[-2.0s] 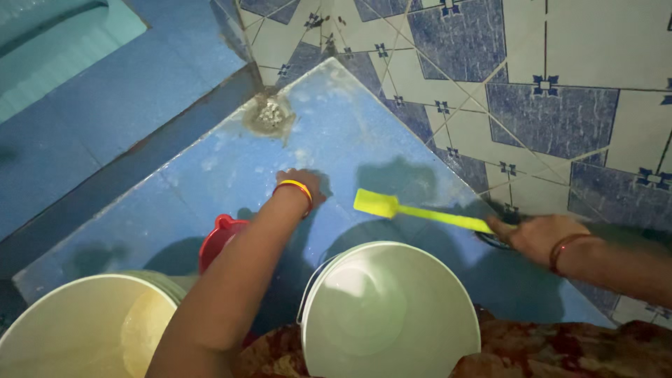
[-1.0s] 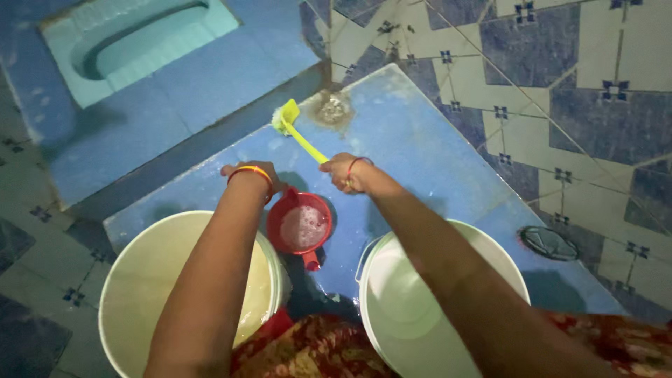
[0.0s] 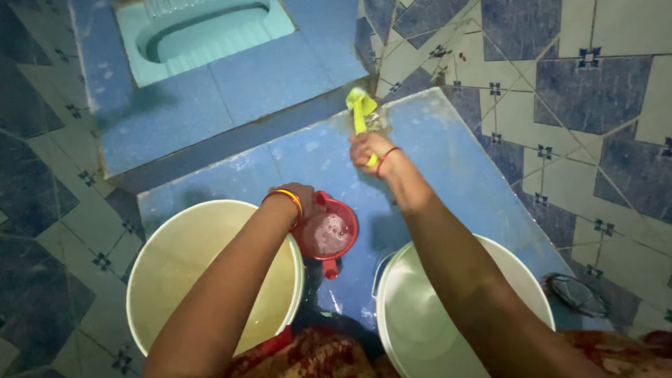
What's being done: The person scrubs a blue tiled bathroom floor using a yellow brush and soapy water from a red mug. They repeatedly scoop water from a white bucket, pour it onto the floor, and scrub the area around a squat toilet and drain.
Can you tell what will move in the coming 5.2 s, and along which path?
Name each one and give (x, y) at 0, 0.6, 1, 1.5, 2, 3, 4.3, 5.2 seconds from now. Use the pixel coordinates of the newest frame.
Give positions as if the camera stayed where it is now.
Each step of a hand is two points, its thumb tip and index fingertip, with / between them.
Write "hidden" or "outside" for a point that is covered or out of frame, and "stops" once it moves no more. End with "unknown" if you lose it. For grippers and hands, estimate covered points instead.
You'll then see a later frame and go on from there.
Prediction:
yellow scrub brush: (361, 125) (365, 123) (349, 112) (356, 112) (335, 122) (320, 147) (325, 142) (370, 145)
left hand: (320, 213)/(308, 203) (318, 178)/(309, 168) (306, 189)/(287, 169) (310, 202)/(284, 179) (308, 201)/(289, 179) (309, 207)/(294, 183) (305, 205)/(292, 189) (303, 205)/(302, 201)
right hand: (356, 135)/(366, 137) (352, 140)/(360, 142) (331, 135)/(337, 135) (345, 122)/(357, 125) (326, 150)/(333, 148) (326, 175)/(323, 175) (327, 169)/(323, 166) (415, 154)/(426, 143)

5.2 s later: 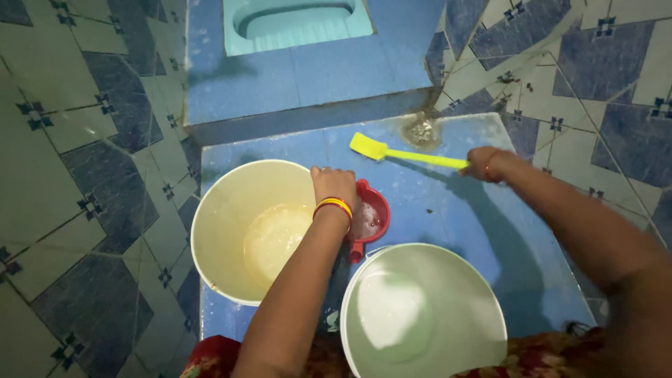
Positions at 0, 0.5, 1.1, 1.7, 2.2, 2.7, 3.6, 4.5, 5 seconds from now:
yellow scrub brush: (418, 158) (361, 127) (402, 131) (402, 125) (429, 122) (348, 136) (391, 167) (316, 93) (399, 113)
red plastic mug: (369, 216) (369, 216) (369, 216) (369, 216) (369, 216) (369, 216) (359, 201) (413, 97) (416, 177)
left hand: (349, 189)/(349, 186) (362, 195)/(351, 185) (357, 194)/(353, 186) (351, 189)/(353, 190) (350, 189)/(352, 188) (351, 211)/(341, 199) (375, 217)/(372, 204) (396, 66)/(387, 62) (405, 125)/(397, 124)
right hand: (459, 176)/(472, 168) (406, 140)/(416, 136) (446, 150)/(460, 149) (447, 144)/(462, 142) (470, 144)/(491, 144) (383, 148)/(398, 138) (435, 183)/(442, 176) (382, 149)/(384, 128) (425, 154)/(425, 145)

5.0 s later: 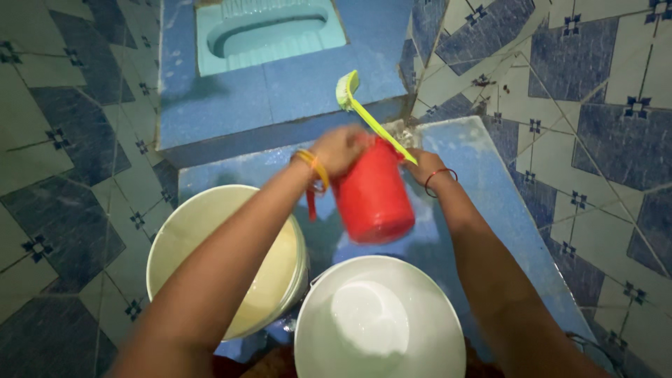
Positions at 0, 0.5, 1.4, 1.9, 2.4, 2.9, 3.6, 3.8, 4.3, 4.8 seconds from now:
yellow scrub brush: (373, 123) (374, 119) (376, 122) (292, 149) (330, 143) (330, 142) (351, 122) (380, 121) (381, 121) (323, 129)
red plastic mug: (373, 192) (331, 219) (265, 262) (267, 261) (245, 186) (205, 154) (214, 254) (238, 257) (270, 270) (257, 270)
right hand: (402, 162)/(402, 153) (392, 147)/(398, 140) (394, 160)/(400, 148) (340, 183)/(338, 167) (374, 182)/(372, 163) (372, 181)/(372, 161) (384, 168)/(389, 156) (390, 164)/(396, 160) (389, 159)/(394, 159) (348, 163)/(353, 162)

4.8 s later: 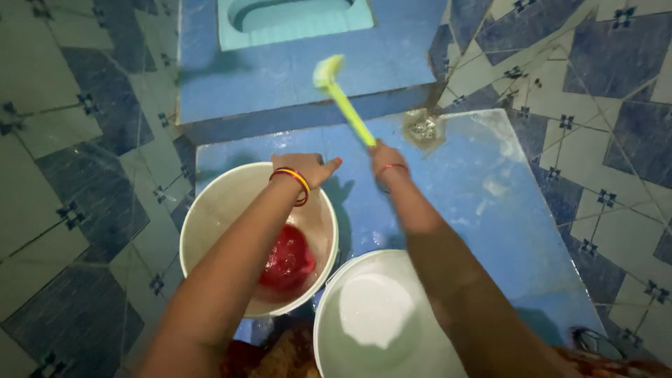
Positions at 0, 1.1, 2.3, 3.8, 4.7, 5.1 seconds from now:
yellow scrub brush: (349, 110) (326, 141) (277, 144) (259, 144) (337, 141) (268, 156)
left hand: (336, 164)/(320, 171) (329, 177)/(325, 175) (325, 151)/(316, 122) (329, 151)/(317, 121) (331, 158)/(327, 140) (328, 146)/(314, 124)
right hand: (372, 147)/(376, 146) (368, 141)/(370, 142) (323, 148)/(320, 138) (310, 166)/(298, 141) (380, 140)/(389, 137) (312, 157)/(315, 151)

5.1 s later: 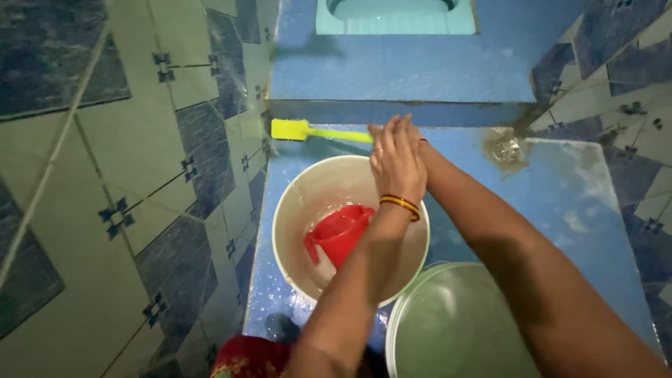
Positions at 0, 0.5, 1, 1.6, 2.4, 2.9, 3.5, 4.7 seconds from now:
yellow scrub brush: (334, 134) (273, 135) (262, 155) (290, 135) (349, 125) (475, 156) (418, 177) (464, 189)
left hand: (419, 142)/(410, 115) (258, 198)/(258, 195) (219, 137)/(215, 129) (237, 132)/(237, 116) (350, 222)/(338, 218) (460, 162)/(435, 150) (421, 171)/(412, 148) (462, 193)/(448, 162)
right hand: (380, 145)/(382, 139) (296, 146)/(294, 144) (237, 193)/(240, 191) (320, 141)/(323, 137) (395, 130)/(400, 127) (511, 189)/(513, 197) (449, 203)/(453, 198) (480, 233)/(486, 239)

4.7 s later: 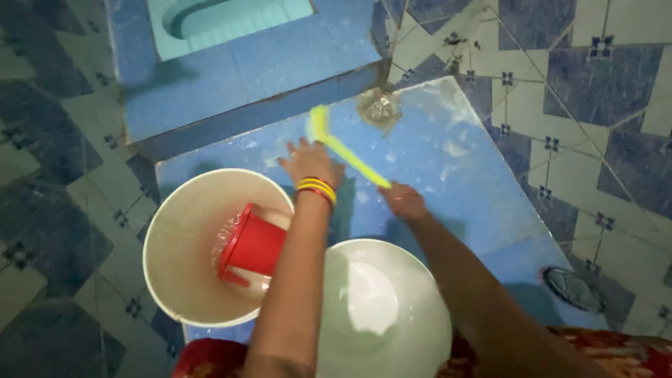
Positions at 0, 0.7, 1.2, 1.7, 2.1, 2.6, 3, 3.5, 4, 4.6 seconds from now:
yellow scrub brush: (352, 158) (466, 127) (530, 159) (398, 101) (385, 93) (412, 88) (447, 111) (463, 114) (517, 79) (524, 124)
left hand: (334, 166)/(311, 143) (398, 184)/(373, 155) (402, 180)/(379, 152) (376, 141)/(362, 130) (358, 127)/(347, 118) (361, 129)/(350, 118) (369, 132)/(356, 124) (377, 136)/(362, 126) (389, 144)/(376, 131) (384, 145)/(372, 133)
right hand: (380, 189)/(390, 192) (481, 176)/(483, 174) (566, 168)/(583, 175) (388, 122)/(383, 135) (371, 113)/(365, 128) (386, 115)/(381, 129) (439, 141)/(444, 155) (477, 154)/(481, 152) (561, 111)/(558, 91) (553, 125)/(572, 138)

